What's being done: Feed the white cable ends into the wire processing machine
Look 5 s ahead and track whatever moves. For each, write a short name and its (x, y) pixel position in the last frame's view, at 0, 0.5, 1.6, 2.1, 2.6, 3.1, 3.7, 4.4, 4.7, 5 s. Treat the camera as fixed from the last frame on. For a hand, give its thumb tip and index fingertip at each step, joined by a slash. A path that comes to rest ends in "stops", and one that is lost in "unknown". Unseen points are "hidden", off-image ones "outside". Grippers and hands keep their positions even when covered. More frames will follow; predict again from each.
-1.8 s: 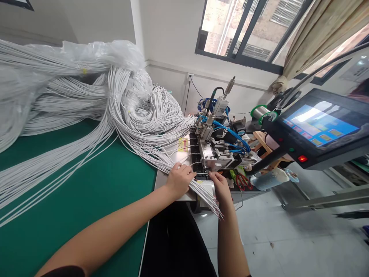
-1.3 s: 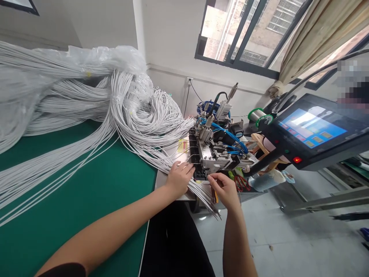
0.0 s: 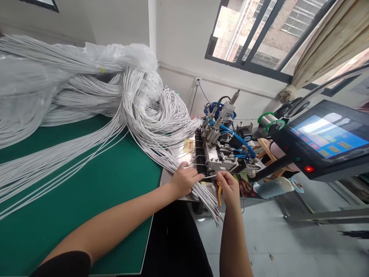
white cable: hidden hidden hidden (211, 181) (209, 177) (206, 175) (205, 176) hidden hidden hidden
right hand: (217, 174)/(215, 178) (213, 175)/(215, 182) (220, 200)/(218, 200) (222, 182)/(220, 186) (216, 176)/(216, 180) (214, 175)/(215, 181) (213, 176)/(213, 181) (223, 203)/(220, 204) (218, 205)/(216, 204) (218, 203)/(216, 205)

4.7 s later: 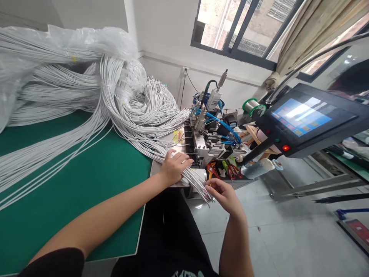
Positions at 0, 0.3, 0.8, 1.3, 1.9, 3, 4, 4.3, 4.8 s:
white cable: hidden (200, 181) (201, 170) (199, 164) (196, 163) hidden hidden hidden hidden
white cable: hidden hidden hidden hidden hidden (200, 185) (201, 166) stops
left hand: (185, 164)/(193, 161) (184, 164)/(194, 164) (191, 170)/(194, 170) (185, 167)/(194, 164) (184, 168)/(191, 164) (185, 166)/(192, 166) (190, 170)/(189, 172) (191, 169)/(192, 170) (192, 169)/(198, 168)
right hand: (207, 187)/(206, 187) (207, 186)/(206, 188) (213, 168)/(211, 170) (206, 163)/(206, 166) (203, 162)/(205, 168) (207, 188)/(207, 192) (210, 161)/(208, 167) stops

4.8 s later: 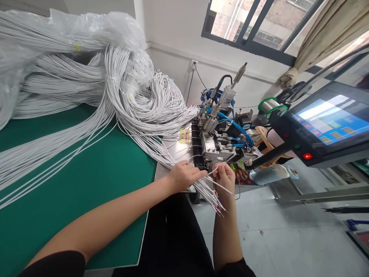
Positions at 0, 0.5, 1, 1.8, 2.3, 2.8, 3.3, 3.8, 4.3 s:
white cable: hidden hidden hidden hidden (209, 188) (210, 168) (208, 170) (205, 167) (204, 167)
left hand: (200, 174)/(206, 173) (199, 174)/(207, 169) (195, 170)/(202, 166) (190, 172)/(198, 164) (191, 171)/(201, 167) (198, 172)/(205, 167) (198, 173)/(205, 170) (192, 172)/(201, 167) (191, 172)/(199, 167)
right hand: (221, 164)/(218, 174) (219, 164)/(217, 172) (213, 167)/(214, 173) (217, 170)/(216, 176) (216, 192)/(216, 197) (219, 167)/(217, 170) (215, 165)/(214, 170) (212, 166)/(213, 172) (210, 167)/(211, 172)

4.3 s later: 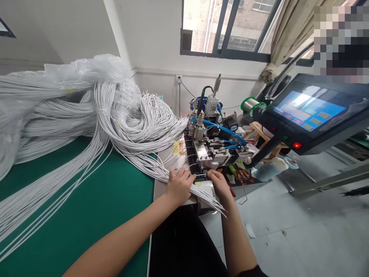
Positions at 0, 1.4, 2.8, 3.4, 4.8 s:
bundle of white cables: (201, 192) (201, 196) (199, 194) (198, 193) (201, 203)
white cable: hidden (208, 176) (201, 174) (201, 175) hidden
left hand: (189, 182)/(196, 176) (193, 184)/(201, 178) (188, 183)/(195, 176) (187, 182)/(195, 176) (199, 191)/(204, 184)
right hand: (207, 173)/(210, 178) (217, 172)/(216, 176) (207, 172)/(211, 178) (207, 173)/(210, 177) (219, 178)/(215, 177)

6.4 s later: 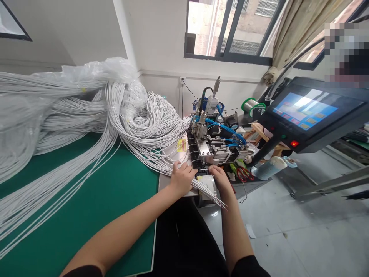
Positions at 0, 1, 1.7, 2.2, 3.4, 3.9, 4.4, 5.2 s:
bundle of white cables: (201, 187) (203, 188) (202, 197) (202, 188) (200, 188) stops
white cable: hidden (207, 178) (214, 177) (208, 175) (203, 170) hidden hidden hidden
white cable: hidden hidden hidden hidden hidden hidden (209, 186) (206, 173)
left hand: (190, 177)/(197, 171) (193, 176)/(201, 174) (201, 184)/(206, 177) (195, 175)/(201, 174) (188, 177)/(197, 171) (191, 174)/(199, 167) (189, 175)/(199, 171) (197, 175)/(195, 178)
right hand: (209, 168)/(211, 173) (215, 182)/(212, 179) (224, 174)/(221, 173) (220, 172)/(215, 171) (208, 168)/(211, 173) (219, 183)/(219, 188) (218, 188)/(219, 192) (215, 169)/(216, 174)

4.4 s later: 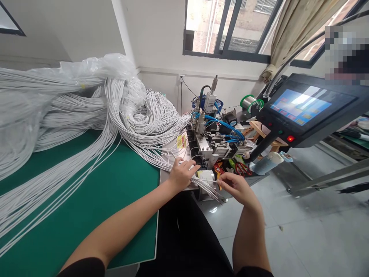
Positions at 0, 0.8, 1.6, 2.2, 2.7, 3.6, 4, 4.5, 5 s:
white cable: (209, 180) (205, 168) (203, 165) (202, 165) hidden hidden hidden hidden hidden
left hand: (189, 170)/(199, 166) (197, 169)/(195, 173) (190, 171)/(198, 165) (190, 173)/(195, 167) (195, 167)/(199, 159) (192, 170)/(200, 167) (193, 170)/(200, 167) (189, 171)/(199, 165) (189, 173)/(196, 167)
right hand: (218, 182)/(219, 186) (214, 163)/(215, 169) (208, 163)/(211, 168) (208, 164)/(210, 168) (216, 175)/(215, 178) (213, 163)/(213, 165) (211, 161)/(210, 165) (209, 163)/(212, 168) (210, 164)/(211, 169)

